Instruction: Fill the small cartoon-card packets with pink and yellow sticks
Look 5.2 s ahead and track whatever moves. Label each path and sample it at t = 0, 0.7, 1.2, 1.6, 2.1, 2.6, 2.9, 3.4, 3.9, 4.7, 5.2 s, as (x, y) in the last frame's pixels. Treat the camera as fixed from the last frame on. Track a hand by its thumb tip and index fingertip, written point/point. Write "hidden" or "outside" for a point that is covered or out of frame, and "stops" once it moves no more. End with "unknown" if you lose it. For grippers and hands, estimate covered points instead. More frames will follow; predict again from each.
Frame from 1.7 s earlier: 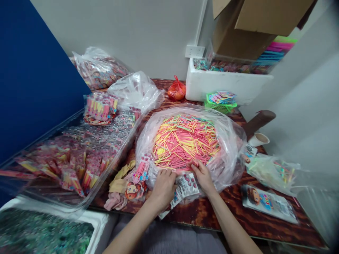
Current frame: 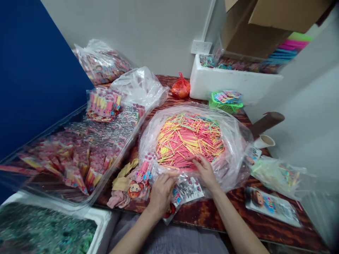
small cartoon-card packet: (174, 197) (163, 189) (154, 191) (153, 191) (159, 193) (155, 194) (153, 192) (144, 191) (137, 181) (139, 181) (148, 170)
bunch of pink sticks: (189, 165) (188, 168) (185, 170) (188, 170) (189, 154) (172, 165) (165, 168) (146, 184) hidden hidden hidden
left hand: (175, 183)/(178, 182) (162, 168)/(160, 176) (155, 170)/(156, 173) (155, 170)/(156, 176) (163, 173)/(166, 178) (161, 176)/(163, 182) (156, 176)/(160, 175) (147, 178)/(150, 172) (136, 164)/(139, 163) (140, 159)/(139, 164) (153, 164)/(152, 154)
right hand: (193, 160)/(189, 161) (194, 168)/(189, 167) (193, 169)/(188, 171) (191, 170)/(187, 171) (189, 151)/(187, 152) (171, 162)/(168, 163) (163, 170)/(161, 160) (151, 178)/(146, 175) (184, 164)/(180, 163) (183, 162)/(182, 162) (188, 152)/(188, 156)

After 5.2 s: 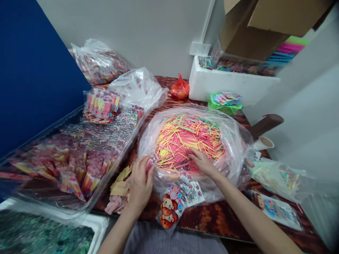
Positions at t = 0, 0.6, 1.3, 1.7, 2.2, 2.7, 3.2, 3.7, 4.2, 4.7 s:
small cartoon-card packet: (148, 174) (138, 183) stops
small cartoon-card packet: (173, 200) (173, 200) (173, 199) (163, 193) (165, 194) (168, 195) (165, 198) (163, 196) (161, 204) (161, 207)
bunch of pink sticks: (190, 159) (203, 173) (184, 155) (200, 161) (188, 167) (189, 169) (188, 167) (184, 168) (186, 169) (179, 166)
left hand: (153, 168)/(152, 157) (182, 189)/(181, 177) (172, 184)/(176, 183) (164, 175)/(162, 183) (168, 179)/(167, 176) (169, 178)/(166, 183) (165, 181)/(166, 180) (165, 181)/(166, 177) (163, 180)/(162, 191) (166, 183)/(168, 190)
right hand: (189, 155)/(188, 159) (203, 173)/(201, 175) (186, 156)/(183, 156) (197, 157)/(198, 159) (190, 168)/(188, 168) (191, 169)/(188, 170) (192, 168)/(189, 169) (186, 165)/(183, 167) (185, 166)/(182, 167) (180, 161)/(176, 161)

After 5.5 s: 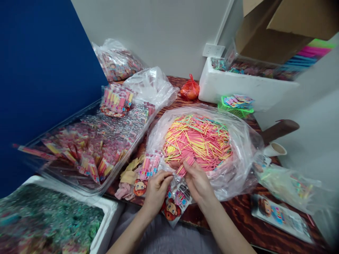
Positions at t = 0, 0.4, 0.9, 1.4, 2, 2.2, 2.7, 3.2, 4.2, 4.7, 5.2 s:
small cartoon-card packet: (170, 193) (167, 189) (161, 197) (147, 178) (150, 170) (147, 173) stops
small cartoon-card packet: (176, 203) (176, 203) (176, 203) (176, 203) (176, 203) (176, 203) (176, 203) (176, 203) (171, 192) (167, 186) (168, 188)
bunch of pink sticks: (185, 167) (173, 176) (165, 190) hidden hidden hidden hidden hidden hidden hidden hidden
bunch of pink sticks: hidden hidden hidden hidden hidden (192, 153) (192, 167) stops
left hand: (171, 177)/(174, 178) (167, 176)/(170, 176) (166, 180)/(168, 176) (144, 160)/(144, 162) (146, 159)/(141, 149) (154, 163)/(151, 152) (181, 169)/(182, 156) (186, 182)/(186, 171) unknown
right hand: (184, 161)/(180, 163) (178, 170)/(176, 161) (169, 180)/(164, 178) (189, 157)/(184, 153) (190, 154)/(186, 153) (192, 152)/(190, 154) (196, 162)/(193, 164) (196, 165)/(193, 167) (194, 166)/(191, 169) stops

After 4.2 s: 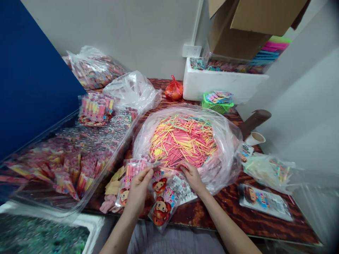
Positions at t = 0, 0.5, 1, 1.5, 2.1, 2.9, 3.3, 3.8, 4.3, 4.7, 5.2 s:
small cartoon-card packet: (159, 197) (153, 191) (154, 193) (155, 191) (156, 192) (157, 190) (150, 195) (136, 181) (137, 176) (128, 183) (128, 183)
bunch of pink sticks: (178, 167) (178, 167) (177, 167) (177, 168) (178, 166) (160, 170) (145, 188) hidden hidden hidden hidden
right hand: (180, 166)/(177, 169) (180, 166)/(177, 169) (179, 166)/(177, 169) (179, 167)/(177, 170) (181, 162)/(179, 164) (161, 170)/(160, 159) (152, 179)/(148, 179) (176, 163)/(173, 164) (176, 160)/(172, 156) (174, 159)/(171, 157) (177, 153)/(173, 155)

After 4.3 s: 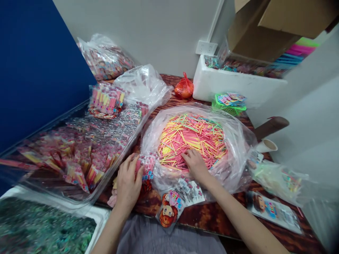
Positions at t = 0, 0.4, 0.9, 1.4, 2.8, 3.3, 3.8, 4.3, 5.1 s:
small cartoon-card packet: (145, 173) (136, 178) stops
small cartoon-card packet: (171, 207) (171, 207) (171, 207) (171, 207) (171, 207) (173, 197) (166, 193) (166, 193) (169, 188)
bunch of pink sticks: hidden hidden hidden (188, 163) (191, 171) stops
left hand: (142, 167)/(140, 156) (147, 167)/(147, 159) (149, 170)/(150, 162) (172, 167)/(175, 157) (180, 187)/(181, 184) (175, 180)/(179, 176) (172, 169)/(171, 174) (171, 173)/(168, 178) (172, 170)/(173, 171)
right hand: (185, 160)/(181, 156) (183, 159)/(179, 157) (187, 153)/(182, 154) (190, 160)/(189, 163) (197, 169)/(193, 170) stops

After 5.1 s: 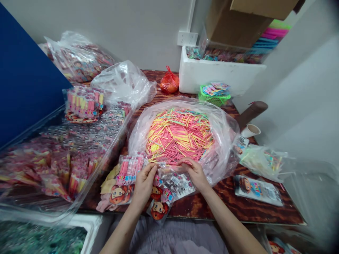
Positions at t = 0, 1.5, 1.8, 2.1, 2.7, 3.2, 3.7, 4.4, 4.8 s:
small cartoon-card packet: (157, 186) (155, 189) (154, 189) (152, 189) (153, 187) (153, 189) (152, 186) (149, 184) (149, 184)
bunch of pink sticks: (179, 166) (174, 163) (176, 159) (177, 157) (177, 152) (164, 155) (155, 169) (151, 177) (151, 178)
left hand: (157, 167)/(159, 168) (155, 173)/(159, 172) (155, 172)/(159, 173) (153, 173)/(156, 173) (152, 172)/(157, 172) (154, 173)/(158, 173) (150, 174)/(154, 170) (146, 177)/(150, 173) (146, 176)/(151, 173)
right hand: (183, 164)/(178, 165) (176, 158)/(173, 160) (177, 155)/(174, 154) (177, 155)/(172, 157) (177, 150)/(173, 150) (163, 149)/(160, 152) (159, 166)/(157, 154) (177, 156)/(174, 156) (178, 156)/(173, 151)

